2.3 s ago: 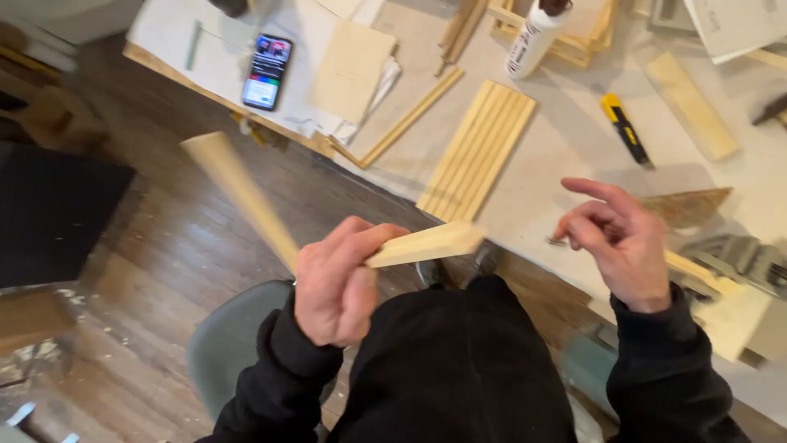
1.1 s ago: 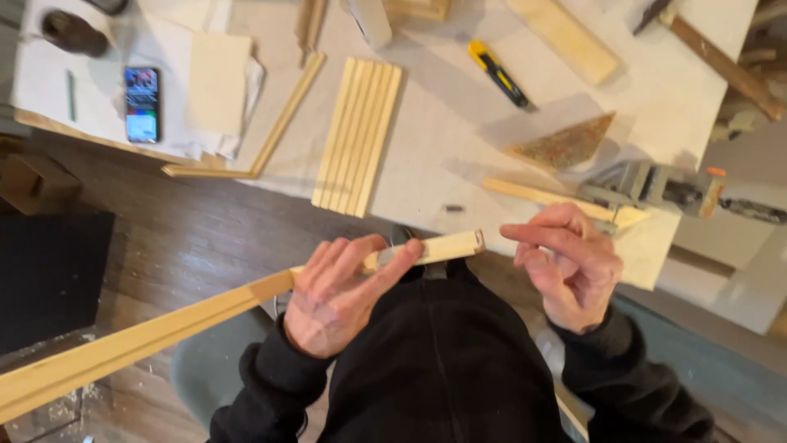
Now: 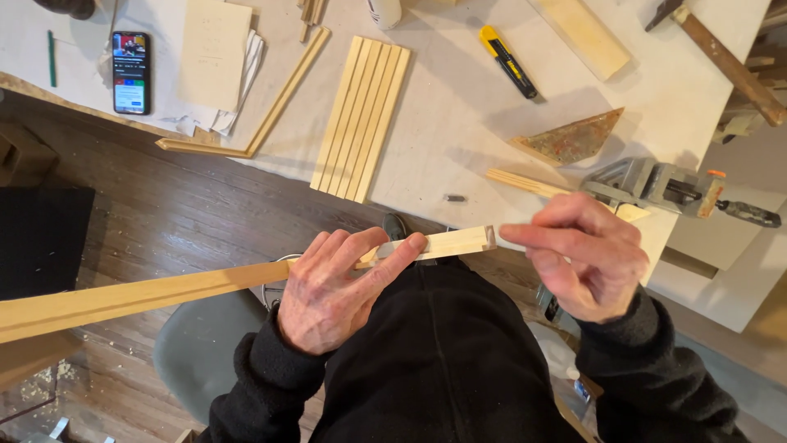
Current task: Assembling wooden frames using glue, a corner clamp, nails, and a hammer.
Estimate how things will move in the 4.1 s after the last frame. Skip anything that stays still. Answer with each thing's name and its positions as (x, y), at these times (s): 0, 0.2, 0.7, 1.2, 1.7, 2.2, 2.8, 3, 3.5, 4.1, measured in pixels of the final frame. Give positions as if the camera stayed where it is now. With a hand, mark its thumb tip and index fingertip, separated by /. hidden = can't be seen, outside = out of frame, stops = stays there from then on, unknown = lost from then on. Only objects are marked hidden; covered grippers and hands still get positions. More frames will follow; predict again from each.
L-shaped wooden frame half: (234, 279) (233, 281) (228, 282) (228, 280) (226, 277) (230, 267) (456, 190) (531, 128) (715, 72) (703, 70)
yellow and black utility knife: (509, 62) (509, 62) (509, 62) (509, 62) (509, 62) (509, 62) (509, 62) (509, 62) (533, 61) (481, 55)
flat wooden block: (583, 31) (583, 31) (583, 31) (583, 31) (583, 31) (583, 31) (583, 31) (583, 31) (583, 31) (603, 19)
left hand: (380, 270)/(417, 239) (378, 271)/(415, 240) (378, 271)/(412, 240) (381, 272)/(414, 239) (380, 275)/(414, 239) (381, 266)/(418, 235) (551, 266)/(598, 259) (572, 230)/(626, 224) (508, 64)/(527, 59) (580, 43)/(615, 10)
right hand: (529, 244)/(517, 226) (520, 249)/(504, 233) (519, 257)/(507, 242) (518, 257)/(498, 242) (530, 252)/(512, 236) (547, 206)/(525, 180) (561, 196)/(576, 133) (642, 152)/(691, 89) (753, 125)/outside (745, 122)/outside

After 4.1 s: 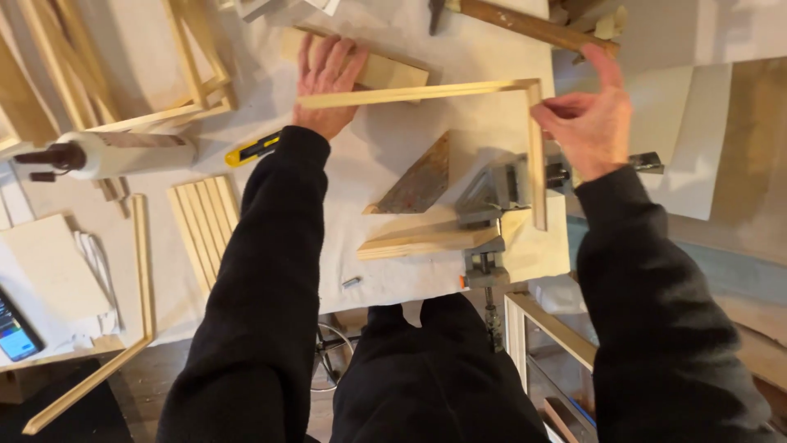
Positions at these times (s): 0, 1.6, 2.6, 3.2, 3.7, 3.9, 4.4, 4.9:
L-shaped wooden frame half: (461, 90) (415, 135) stops
L-shaped wooden frame half: (144, 283) (157, 276) outside outside outside outside outside outside
flat wooden block: (357, 66) (300, 110) stops
left hand: (360, 86)/(366, 48) (152, 234)/(136, 221) outside outside outside outside outside outside
right hand: (536, 111)/(588, 49) (522, 157)/(530, 150) outside outside outside outside outside outside

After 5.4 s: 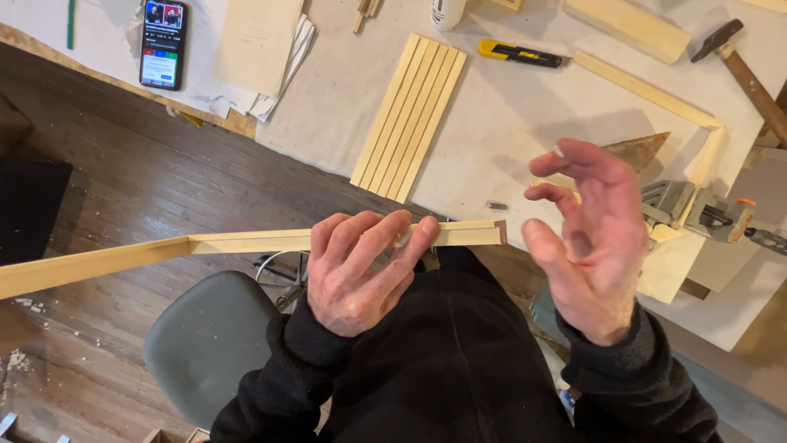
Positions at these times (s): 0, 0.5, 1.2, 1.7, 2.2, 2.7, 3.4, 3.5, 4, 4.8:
L-shaped wooden frame half: (280, 241) (278, 243) (279, 243) (290, 233) (268, 241) (293, 232) stops
left hand: (402, 254)/(429, 221) (410, 248)/(434, 225) (415, 240)/(439, 226) (404, 257)/(430, 216) (409, 253)/(432, 210) (401, 259)/(431, 214) stops
right hand: (523, 223)/(559, 157) (491, 236)/(534, 148) (500, 234)/(534, 138) (539, 273)/(567, 199) (481, 291)/(510, 228) (556, 314)/(599, 218) (591, 324)/(519, 221) (581, 327)/(518, 223) (598, 327)/(521, 223) (603, 336)/(519, 227)

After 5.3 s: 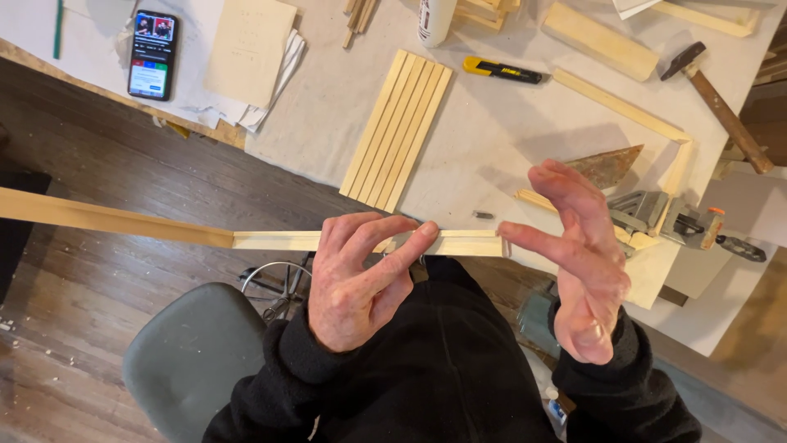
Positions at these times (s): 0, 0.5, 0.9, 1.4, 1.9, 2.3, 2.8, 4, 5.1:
L-shaped wooden frame half: (293, 241) (292, 215) (369, 232) (413, 237) (419, 156) (304, 160) (271, 213) stops
left hand: (401, 269)/(431, 224) (407, 262)/(438, 221) (436, 302)/(482, 279) (373, 240)/(424, 209) (463, 280)/(486, 261) (414, 243)/(453, 200) (428, 255)/(455, 212) stops
right hand: (586, 317)/(508, 228) (584, 267)/(550, 195) (515, 166)/(540, 102) (469, 261)/(503, 194) (469, 257)/(494, 169) (459, 259)/(489, 157) (541, 270)/(536, 249) (542, 281)/(534, 255) (541, 318)/(533, 269)

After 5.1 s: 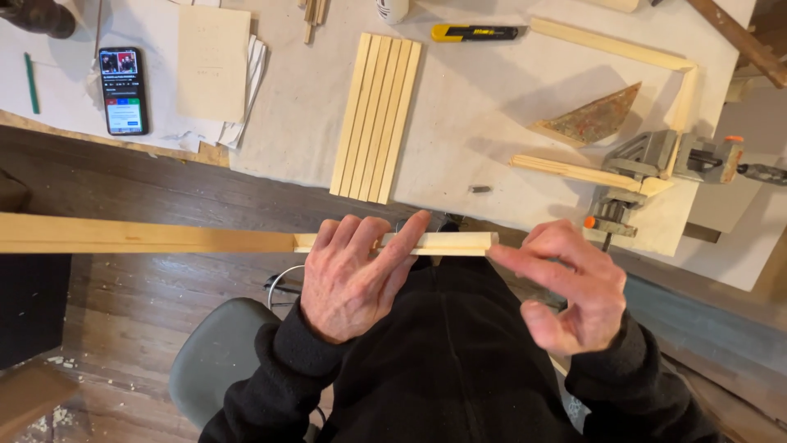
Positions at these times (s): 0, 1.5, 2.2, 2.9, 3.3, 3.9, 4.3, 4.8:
L-shaped wooden frame half: (240, 241) (526, 167) (549, 161) stops
yellow and black utility knife: (476, 33) (476, 33) (476, 33) (476, 33) (476, 33) (476, 33) (465, 33) (459, 44)
left hand: (403, 258)/(421, 210) (488, 80)/(494, 81) (441, 150)/(431, 129) (348, 307)/(343, 212) (432, 343)/(500, 251) (498, 167)/(478, 110) (453, 50)/(464, 21) (529, 63)/(536, 37)
right hand: (526, 297)/(509, 248) (621, 229)/(635, 192) (486, 247)/(492, 225) (430, 386)/(391, 271) (472, 330)/(457, 283) (564, 301)/(553, 297) (599, 311)/(592, 324) (642, 253)/(635, 259)

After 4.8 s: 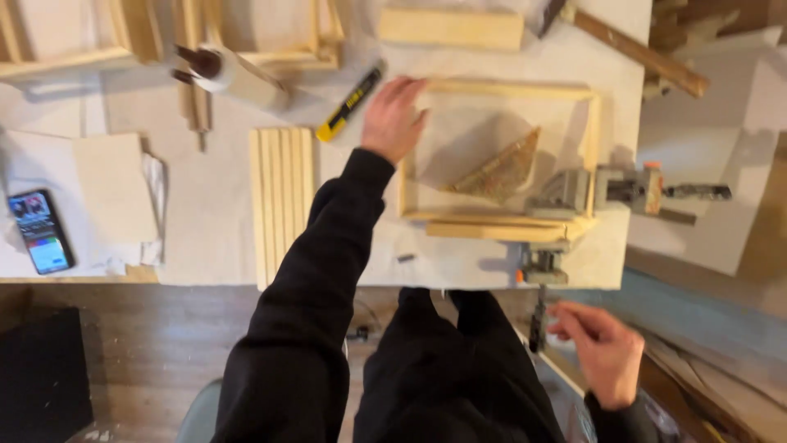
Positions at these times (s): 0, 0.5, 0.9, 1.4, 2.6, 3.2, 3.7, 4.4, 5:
L-shaped wooden frame half: (529, 90) (529, 90) (541, 98) (546, 94) (605, 132) stops
L-shaped wooden frame half: (467, 218) (467, 218) (467, 218) (467, 218) (461, 221) (475, 225) (477, 223) (481, 224) (478, 230)
paint-stained triangle square: (504, 170) (552, 182) (585, 195) (590, 193) (564, 207) (559, 202) (565, 196) (579, 192) (579, 192)
left hand: (427, 110)/(426, 84) (525, 184)/(538, 156) (559, 198)/(572, 168) (563, 197)/(576, 167) (470, 243)/(493, 220) (492, 249)/(521, 237) (529, 251)/(560, 236) (535, 250)/(557, 237) (535, 251)/(556, 238)
right hand: (568, 312)/(564, 316) (621, 163)/(634, 132) (592, 166)/(600, 126) (597, 161)/(605, 120) (564, 218)/(552, 189) (560, 218)/(571, 208) (570, 215)/(577, 208) (541, 333)/(523, 322) (536, 338)/(529, 328)

